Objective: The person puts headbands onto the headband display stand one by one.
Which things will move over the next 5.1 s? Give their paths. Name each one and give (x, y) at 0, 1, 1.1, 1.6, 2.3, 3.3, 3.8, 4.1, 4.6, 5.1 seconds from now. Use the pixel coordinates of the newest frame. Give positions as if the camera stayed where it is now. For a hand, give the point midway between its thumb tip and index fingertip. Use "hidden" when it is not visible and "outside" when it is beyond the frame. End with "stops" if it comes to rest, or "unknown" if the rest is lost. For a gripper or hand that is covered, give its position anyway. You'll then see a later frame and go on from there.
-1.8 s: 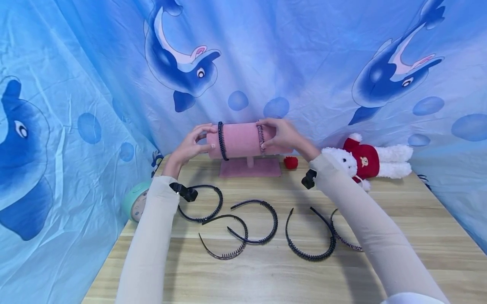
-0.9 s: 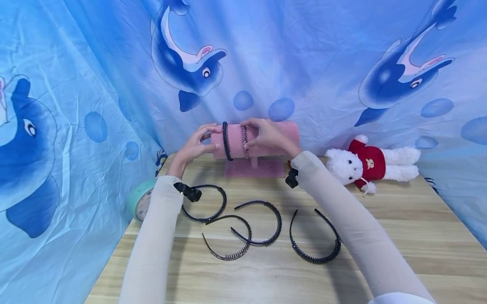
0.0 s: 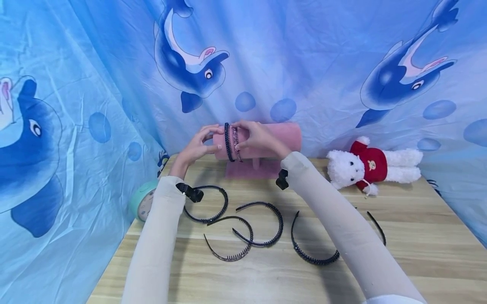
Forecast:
black braided headband: (317, 262) (317, 262) (317, 262) (317, 262) (317, 262) (319, 260) (320, 259) (320, 255) (318, 249) (317, 244)
right hand: (230, 136) (232, 138) (233, 140) (249, 166) (287, 217) (291, 241) (291, 239) (291, 229) (297, 212) (302, 206)

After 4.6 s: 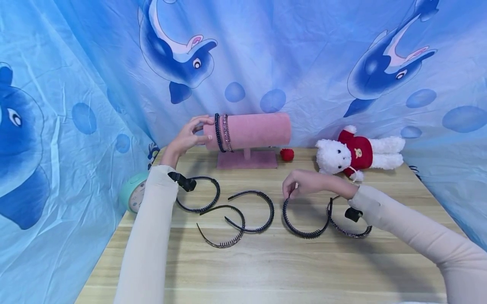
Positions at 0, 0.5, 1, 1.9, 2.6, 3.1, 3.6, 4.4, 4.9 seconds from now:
black braided headband: (306, 235) (305, 230) (292, 210) (288, 168) (300, 147) (302, 147) (301, 136) (312, 121) (306, 113)
right hand: (287, 200) (291, 195) (297, 180) (314, 163) (318, 157) (318, 158) (318, 150) (329, 138) (317, 131)

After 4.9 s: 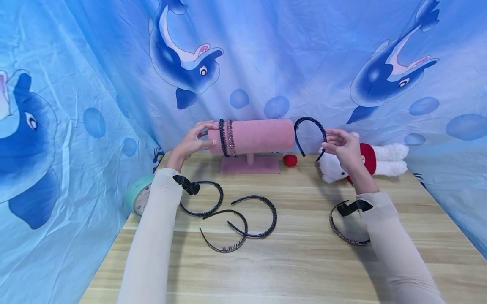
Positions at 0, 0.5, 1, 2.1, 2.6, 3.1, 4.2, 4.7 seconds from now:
black braided headband: (309, 119) (304, 118) (296, 123) (291, 131) (292, 132) (292, 134) (288, 134) (285, 135)
right hand: (320, 137) (308, 133) (298, 134) (290, 138) (291, 130) (291, 124) (283, 127) (281, 130)

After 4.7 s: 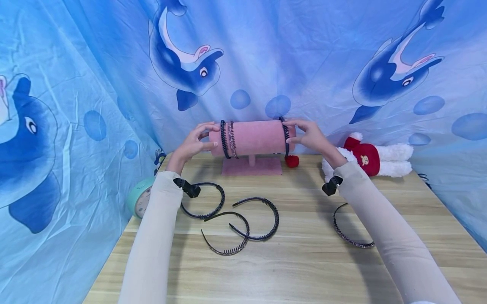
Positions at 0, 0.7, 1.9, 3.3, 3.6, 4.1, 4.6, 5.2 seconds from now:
black braided headband: (287, 136) (279, 137) (273, 137) (252, 138) (250, 137) (246, 138) (245, 138) (240, 138)
right hand: (282, 131) (274, 134) (268, 130) (247, 134) (244, 133) (240, 131) (239, 133) (235, 135)

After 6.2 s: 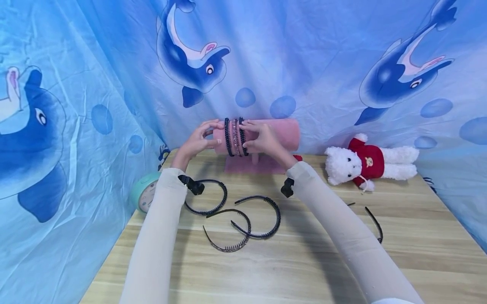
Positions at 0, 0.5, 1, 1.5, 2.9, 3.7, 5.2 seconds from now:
right hand: (238, 134) (237, 134) (237, 134) (237, 134) (265, 192) (272, 219) (275, 219)

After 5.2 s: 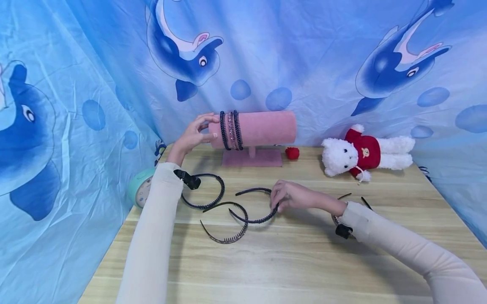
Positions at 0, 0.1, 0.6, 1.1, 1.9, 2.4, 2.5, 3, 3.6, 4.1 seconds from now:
black toothed headband: (275, 207) (275, 205) (273, 196) (270, 190) (280, 171) (295, 162) (298, 159) (315, 149) (327, 136) (321, 127)
right hand: (271, 212) (270, 212) (266, 203) (266, 194) (279, 175) (294, 164) (297, 162) (313, 151) (324, 137) (317, 125)

